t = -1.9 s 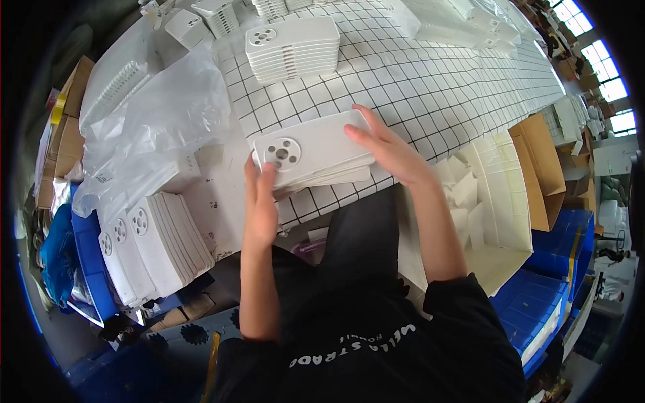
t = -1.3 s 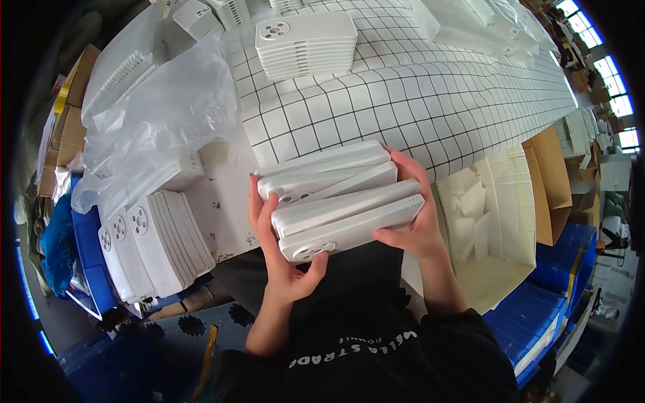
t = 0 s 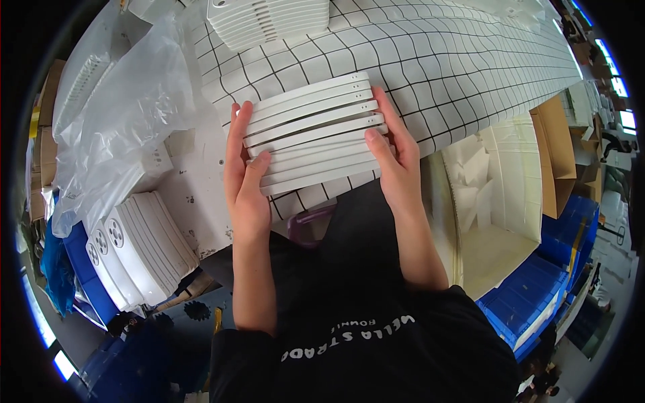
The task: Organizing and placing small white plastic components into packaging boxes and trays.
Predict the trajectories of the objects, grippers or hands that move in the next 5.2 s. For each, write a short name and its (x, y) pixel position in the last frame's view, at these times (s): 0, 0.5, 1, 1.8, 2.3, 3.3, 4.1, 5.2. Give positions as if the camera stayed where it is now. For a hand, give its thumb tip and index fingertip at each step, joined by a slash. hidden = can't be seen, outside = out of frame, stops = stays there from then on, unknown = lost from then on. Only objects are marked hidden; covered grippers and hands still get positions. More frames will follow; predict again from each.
stack of white phone cases: (312, 133) (315, 133) (315, 136) (310, 117) (310, 142) (311, 132) stops
left hand: (266, 158)/(249, 106) (273, 147)/(255, 99) (284, 145)/(263, 99) (228, 133)/(241, 88) (232, 171)/(231, 119) (246, 141)/(230, 107) (253, 138)/(235, 101) (253, 145)/(245, 95)
right hand: (366, 130)/(380, 90) (364, 133)/(378, 90) (361, 128)/(377, 87) (363, 98)/(371, 56) (367, 143)/(371, 83) (365, 140)/(377, 87) (362, 141)/(390, 86) (371, 135)/(383, 77)

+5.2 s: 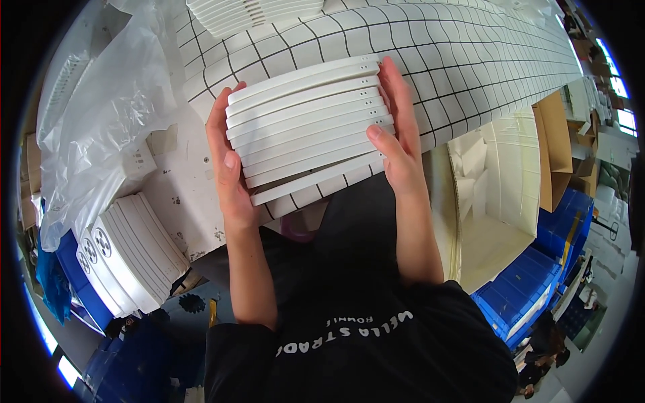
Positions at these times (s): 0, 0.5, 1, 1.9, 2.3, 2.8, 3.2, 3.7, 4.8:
stack of white phone cases: (307, 127) (308, 134) (313, 141) (310, 136) (310, 136) (310, 132) (309, 132) (318, 143) (318, 141)
left hand: (236, 147)/(228, 86) (240, 175)/(217, 104) (249, 172)/(216, 104) (256, 175)/(227, 98) (246, 172)/(228, 97) (257, 166)/(230, 92) (242, 142)/(231, 91) (226, 102)/(257, 86) (236, 88)/(245, 88)
right hand: (368, 130)/(382, 65) (374, 136)/(378, 68) (392, 141)/(379, 69) (380, 138)/(389, 72) (372, 144)/(384, 87) (370, 138)/(382, 82) (371, 134)/(381, 80) (369, 115)/(380, 70) (376, 94)/(375, 61)

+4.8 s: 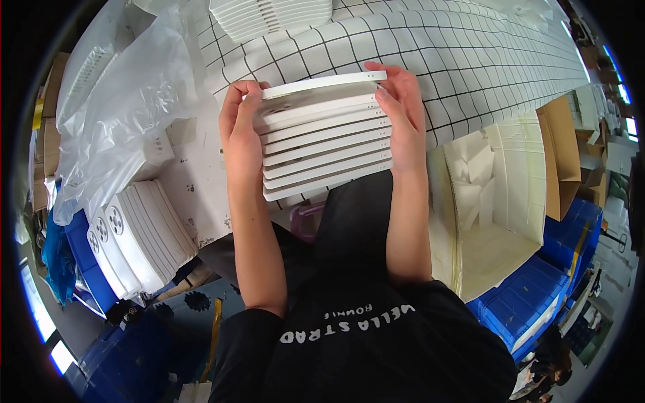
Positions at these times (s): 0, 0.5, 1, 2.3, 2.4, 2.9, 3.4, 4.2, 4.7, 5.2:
stack of white phone cases: (324, 136) (323, 132) (323, 120) (318, 85) (317, 83) (323, 92) (320, 90) (323, 90) (319, 91) (316, 90)
left hand: (252, 85)/(261, 87) (314, 203)/(259, 109) (291, 165)/(265, 107) (307, 134)/(248, 75) (301, 123)/(228, 78) (290, 134)/(239, 87) (264, 110)/(240, 73) (253, 83)/(261, 72) (241, 79)/(254, 73) (224, 74)/(256, 59)
right hand: (378, 93)/(378, 64) (372, 81)/(356, 77) (378, 79)/(363, 72) (341, 118)/(369, 31) (345, 113)/(378, 30) (351, 134)/(380, 47) (353, 126)/(377, 39) (352, 123)/(370, 40) (350, 121)/(364, 39) (345, 124)/(368, 35)

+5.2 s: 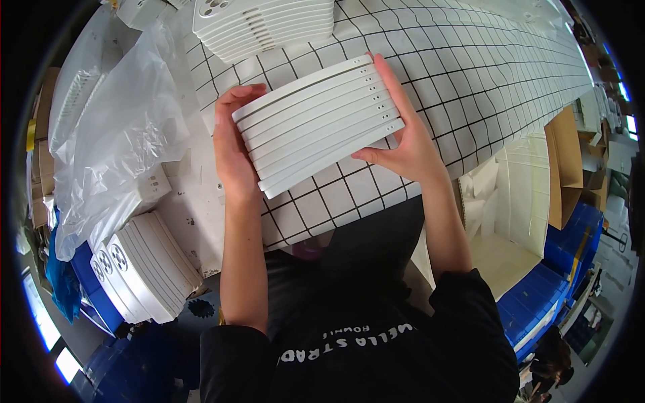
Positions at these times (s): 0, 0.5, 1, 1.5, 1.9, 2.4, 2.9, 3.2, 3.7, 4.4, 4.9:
stack of white phone cases: (317, 123) (316, 124) (316, 122) (315, 123) (317, 124) (318, 128) (321, 126) (326, 125) (411, 10) outside outside
left hand: (215, 109)/(250, 84) (250, 161)/(228, 100) (266, 149)/(230, 97) (263, 146)/(228, 97) (269, 151)/(238, 98) (263, 149)/(241, 96) (324, 194)/(232, 110) (331, 176)/(240, 104) (402, 26)/(357, 14) (286, 252)/(292, 248) (366, 89)/(370, 77)
right hand: (349, 158)/(375, 57) (347, 155)/(371, 61) (372, 137)/(390, 68) (376, 157)/(401, 104) (375, 145)/(400, 124) (348, 155)/(397, 80) (356, 156)/(381, 46) (357, 154)/(371, 48) outside outside/(449, 2) (435, 135)/(438, 107)

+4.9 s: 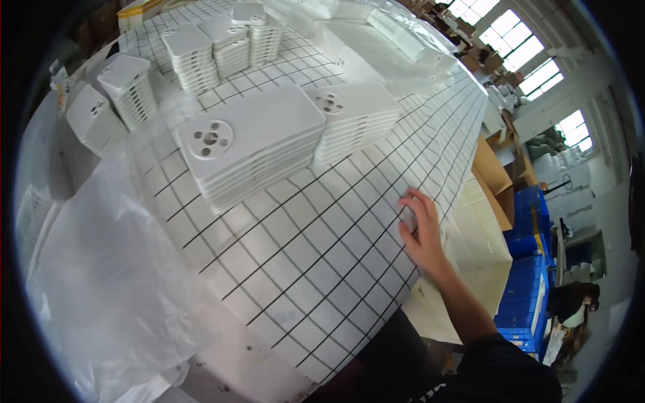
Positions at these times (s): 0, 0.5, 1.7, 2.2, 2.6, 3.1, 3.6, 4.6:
stack of white phone cases: (355, 119) (355, 119) (355, 119) (355, 119) (355, 119) (355, 119) (355, 119) (297, 119)
single white phone case: hidden hidden hidden (383, 393) (478, 247) (347, 103) (339, 112) (308, 99)
left hand: (318, 200)/(319, 187) (369, 204)/(370, 196) (341, 291)/(339, 287) (386, 401)/(374, 379) (320, 342)/(325, 338) (345, 358)/(341, 348) (277, 365)/(272, 352) (324, 69)/(295, 100)
right hand: (406, 225)/(403, 202) (411, 227)/(409, 200) (401, 224)/(405, 201) outside/(375, 391) (487, 276)/(494, 224) (380, 128)/(365, 83) (376, 134)/(346, 89) (331, 122)/(338, 136)

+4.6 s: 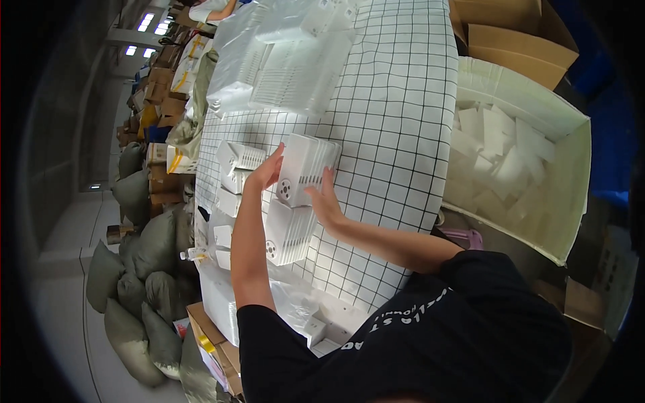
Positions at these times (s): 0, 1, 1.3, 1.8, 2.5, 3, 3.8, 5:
left hand: (283, 142)/(297, 159) (288, 144)/(296, 160) (289, 144)/(297, 159) (289, 148)/(294, 160) (287, 145)/(296, 155) (285, 148)/(295, 157) (289, 144)/(297, 150) (291, 153)/(288, 153)
right hand: (305, 185)/(329, 164) (290, 184)/(321, 167) (293, 184)/(323, 169) (289, 189)/(318, 168) (287, 192)/(316, 169) (280, 192)/(313, 170) (290, 191)/(320, 163) (297, 204)/(321, 172)

